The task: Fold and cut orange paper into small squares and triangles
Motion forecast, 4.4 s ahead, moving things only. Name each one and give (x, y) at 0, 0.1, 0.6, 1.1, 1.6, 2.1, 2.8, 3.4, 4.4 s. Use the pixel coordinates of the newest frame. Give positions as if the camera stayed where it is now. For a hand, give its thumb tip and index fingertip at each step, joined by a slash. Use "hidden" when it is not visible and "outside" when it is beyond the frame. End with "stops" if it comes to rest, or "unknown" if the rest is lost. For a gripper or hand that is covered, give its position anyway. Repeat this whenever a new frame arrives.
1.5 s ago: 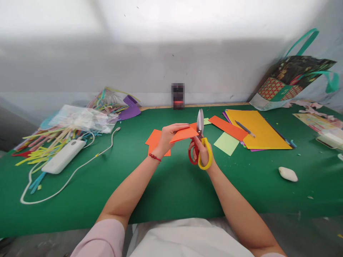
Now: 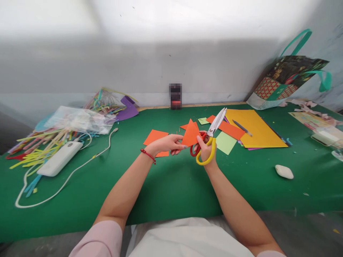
folded orange paper triangle: (191, 135) (191, 136) (186, 142) (184, 141) (183, 139) (184, 142) (183, 139) stops
left hand: (189, 149)/(178, 146) (189, 149)/(179, 147) (189, 144)/(180, 149) (187, 143)/(179, 147) stops
right hand: (198, 136)/(199, 134) (197, 136)/(198, 134) (195, 136)/(196, 134) (192, 137)/(194, 135) (197, 135)/(197, 134) (193, 138)/(193, 135) stops

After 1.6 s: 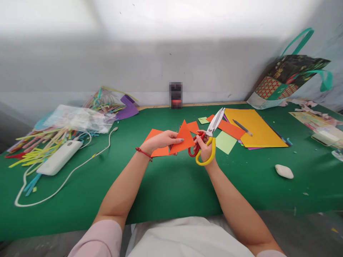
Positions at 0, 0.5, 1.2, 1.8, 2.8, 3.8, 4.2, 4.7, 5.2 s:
scissors with red and yellow handles: (208, 136) (205, 137) (205, 137) (206, 136) (205, 137) (205, 137) (204, 138) (203, 138) (200, 139)
folded orange paper triangle: (183, 138) (184, 141) (183, 138) (183, 138) (184, 138) (183, 140) (183, 144) (182, 145) (181, 150)
right hand: (197, 135)/(197, 133) (193, 137)/(193, 135) (195, 139)/(193, 134) (197, 137)/(194, 134) (194, 139)/(192, 135) (194, 139)/(192, 135) (193, 138)/(191, 135) (190, 140)/(191, 136) (187, 144)/(187, 137)

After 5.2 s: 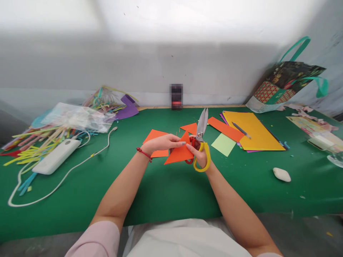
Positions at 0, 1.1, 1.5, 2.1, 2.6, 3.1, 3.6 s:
scissors with red and yellow handles: (200, 141) (196, 142) (195, 142) (194, 142) (195, 142) (199, 140) (207, 138)
folded orange paper triangle: (181, 151) (178, 156) (178, 157) (177, 158) (178, 156) (181, 141) (188, 142)
left hand: (187, 145)/(177, 150) (187, 137)/(177, 143) (187, 137)/(175, 141) (186, 135)/(175, 141) (185, 135)/(176, 141) (186, 137)/(180, 142) (191, 149)/(184, 154)
right hand: (187, 145)/(188, 139) (184, 148)/(185, 140) (184, 148)/(185, 139) (183, 149)/(185, 140) (183, 148)/(186, 139) (190, 140)/(191, 136) (194, 138)/(198, 134)

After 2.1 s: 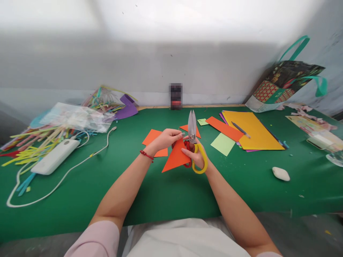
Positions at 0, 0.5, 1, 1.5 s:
scissors with red and yellow handles: (193, 142) (194, 142) (199, 140) (206, 137)
folded orange paper triangle: (176, 158) (177, 156) (180, 141) (187, 141)
left hand: (185, 134)/(175, 141) (184, 135)/(176, 140) (185, 137)/(180, 142) (190, 149)/(183, 154)
right hand: (182, 149)/(184, 140) (183, 147)/(185, 139) (189, 140)/(191, 136) (194, 138)/(198, 134)

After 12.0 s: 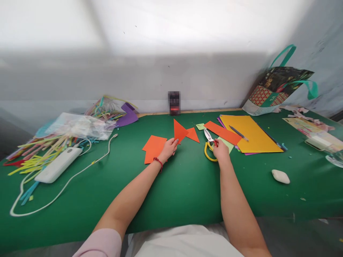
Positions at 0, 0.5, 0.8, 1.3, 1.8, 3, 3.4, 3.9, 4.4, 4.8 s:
folded orange paper triangle: (180, 131) (180, 133) (181, 134) (191, 142) (187, 137) stops
orange paper square: (153, 156) (153, 156) (153, 156) (153, 156) (158, 153) (173, 143) (171, 144) (174, 143) (177, 149) (177, 149)
left hand: (179, 139)/(179, 145) (179, 139)/(177, 144) (179, 139)/(177, 145) (181, 151)/(182, 155) (157, 152)/(151, 144) (166, 141)/(161, 134) (173, 144)/(171, 138) (175, 146)/(168, 132) (177, 145)/(180, 146) (177, 147)/(174, 139)
right hand: (213, 144)/(211, 139) (218, 143)/(216, 142) (207, 136)/(205, 137) (193, 139)/(195, 144) (192, 139)/(193, 136) (182, 144)/(184, 147) (182, 145)/(183, 147) (183, 146)/(183, 145) (182, 150)/(183, 146) (182, 147)/(180, 141)

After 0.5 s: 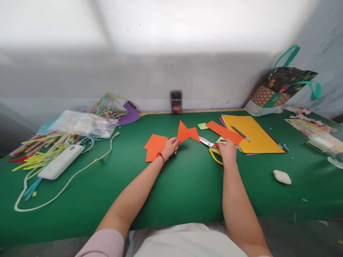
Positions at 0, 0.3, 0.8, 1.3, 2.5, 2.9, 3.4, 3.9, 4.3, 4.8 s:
folded orange paper triangle: (183, 132) (184, 133) (194, 142) (190, 136) (193, 136) stops
orange paper square: (153, 155) (153, 155) (153, 155) (160, 151) (176, 142) (174, 142) (178, 142) (181, 147) stops
left hand: (181, 139)/(179, 143) (181, 138)/(179, 144) (183, 150)/(184, 154) (159, 151)/(153, 143) (169, 140)/(164, 133) (175, 143)/(173, 137) (177, 145)/(170, 131) (180, 144)/(182, 145) (179, 146)/(177, 138) (177, 143)/(176, 145)
right hand: (220, 143)/(219, 142) (209, 135)/(208, 137) (195, 139)/(197, 143) (194, 138)/(195, 135) (185, 143)/(186, 146) (185, 144)/(185, 146) (185, 145)/(186, 144) (185, 149)/(185, 145) (184, 146)/(183, 140) (183, 148)/(182, 146)

